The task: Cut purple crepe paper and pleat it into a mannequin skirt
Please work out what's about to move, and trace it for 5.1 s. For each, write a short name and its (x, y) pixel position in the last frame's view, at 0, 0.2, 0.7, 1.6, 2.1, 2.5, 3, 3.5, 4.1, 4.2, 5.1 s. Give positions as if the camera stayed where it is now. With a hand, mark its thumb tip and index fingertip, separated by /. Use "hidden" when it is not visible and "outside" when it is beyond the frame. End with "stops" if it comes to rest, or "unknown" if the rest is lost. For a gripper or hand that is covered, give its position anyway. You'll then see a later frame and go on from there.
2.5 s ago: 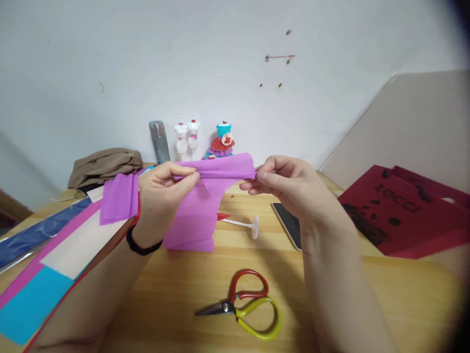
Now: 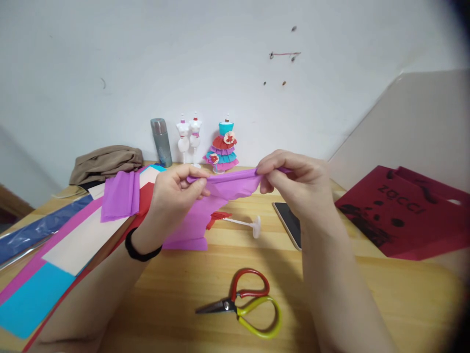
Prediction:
purple crepe paper sheet: (211, 197) (214, 196) (218, 195) (215, 198) (221, 196) (218, 205) (213, 206) (213, 204) (212, 205) (211, 205) (208, 202)
left hand: (208, 182)/(209, 179) (209, 183)/(210, 180) (211, 180)/(212, 179) (212, 192)/(209, 159) (230, 198)/(224, 182) (217, 188)/(219, 187) (209, 187)/(214, 191) (211, 187)/(207, 190) (212, 187)/(207, 191) (212, 187)/(207, 192) (205, 179)/(206, 177)
right hand: (264, 174)/(263, 177) (258, 175)/(262, 180) (251, 176)/(251, 174) (257, 177)/(260, 185) (243, 185)/(247, 195) (242, 186)/(246, 196) (235, 181)/(248, 184) (243, 170)/(252, 168) (239, 177)/(240, 173) (237, 178)/(239, 173) (240, 175)/(245, 171)

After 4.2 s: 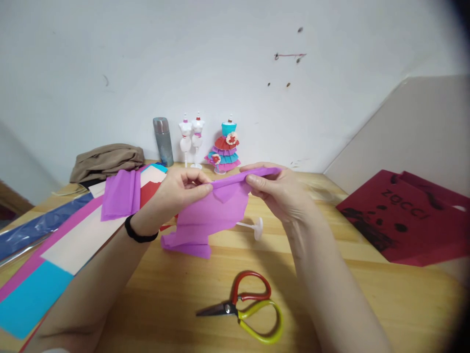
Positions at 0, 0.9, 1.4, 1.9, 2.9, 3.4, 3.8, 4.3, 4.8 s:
left hand: (216, 189)/(210, 193) (209, 180)/(210, 177) (212, 186)/(213, 176) (203, 178)/(214, 177) (214, 183)/(211, 186) (211, 190)/(206, 188) (205, 182)/(202, 179) (197, 174)/(201, 172) (199, 185)/(200, 177)
right hand: (242, 180)/(243, 174) (244, 176)/(250, 172) (254, 170)/(258, 169) (258, 168)/(264, 166) (247, 176)/(252, 174) (248, 175)/(254, 174) (242, 177)/(245, 174) (252, 171)/(254, 167) (249, 172)/(254, 168)

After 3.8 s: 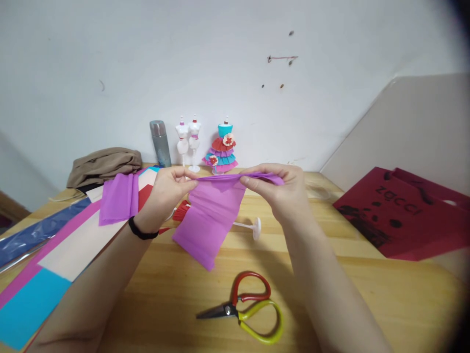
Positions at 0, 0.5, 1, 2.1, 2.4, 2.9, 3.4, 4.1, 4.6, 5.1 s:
left hand: (202, 184)/(199, 181) (194, 177)/(197, 175) (196, 188)/(196, 179) (216, 180)/(204, 180) (214, 182)/(207, 170) (214, 183)/(214, 172) (212, 181)/(210, 178) (214, 178)/(208, 180) stops
right hand: (238, 178)/(241, 175) (247, 172)/(249, 169) (245, 174)/(249, 169) (247, 173)/(252, 169) (247, 173)/(250, 169) (246, 175)/(250, 171) (245, 176)/(252, 172) (245, 173)/(249, 171) (240, 174)/(243, 174) (242, 176)/(247, 178)

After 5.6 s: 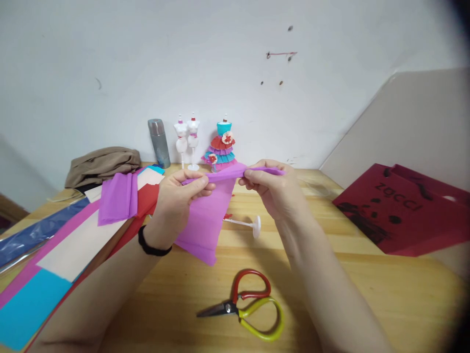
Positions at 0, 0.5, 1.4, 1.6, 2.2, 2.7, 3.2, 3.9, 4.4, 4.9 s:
purple crepe paper sheet: (210, 204) (210, 202) (208, 195) (207, 195) (209, 192) (211, 189) (218, 191) stops
left hand: (214, 178)/(203, 177) (210, 177)/(205, 171) (202, 175)/(202, 167) (201, 175)/(202, 171) (202, 175)/(201, 174) (202, 176)/(203, 175) (208, 179)/(205, 177) (208, 179)/(204, 175) stops
right hand: (243, 173)/(249, 176) (242, 172)/(249, 168) (241, 168)/(243, 164) (241, 167)/(243, 166) (244, 171)/(246, 172) (244, 176)/(248, 177) (251, 175)/(256, 175) stops

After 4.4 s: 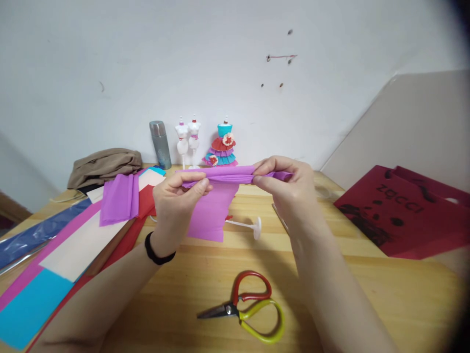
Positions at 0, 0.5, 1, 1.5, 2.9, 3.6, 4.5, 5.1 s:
purple crepe paper sheet: (218, 195) (218, 195) (215, 196) (212, 194) (216, 200) (217, 226) (208, 239) (204, 224)
left hand: (209, 180)/(205, 176) (210, 180)/(204, 175) (207, 177)/(201, 167) (204, 176)/(199, 169) (240, 244)/(223, 179) (223, 200)/(217, 210) (217, 208)/(213, 216) (199, 198)/(191, 206)
right hand: (252, 178)/(256, 180) (254, 178)/(257, 177) (252, 174)/(254, 174) (247, 171)/(243, 165) (253, 182)/(246, 184) (243, 191)/(233, 195) unknown

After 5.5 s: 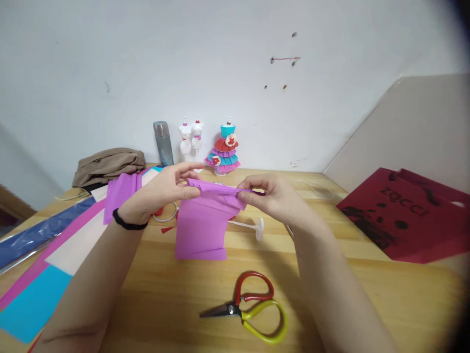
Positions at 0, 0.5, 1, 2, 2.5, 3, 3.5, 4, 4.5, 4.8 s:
purple crepe paper sheet: (208, 216) (209, 220) (209, 218) (219, 214) (217, 207) (222, 201) (221, 203) (221, 203) stops
left hand: (202, 192)/(207, 168) (224, 203)/(220, 185) (216, 195)/(214, 200) (219, 190)/(213, 192) (194, 160)/(205, 173) (204, 191)/(204, 171) (210, 182)/(216, 172) (217, 184)/(216, 177) (214, 177)/(212, 179) (215, 178)/(210, 179)
right hand: (237, 193)/(239, 201) (236, 197)/(231, 204) (232, 199)/(225, 196) (231, 180)/(234, 182) (238, 171)/(241, 172) (244, 171)/(245, 173) (246, 170)/(246, 171) (240, 172)/(243, 174) (239, 171)/(242, 176) (237, 172)/(241, 177)

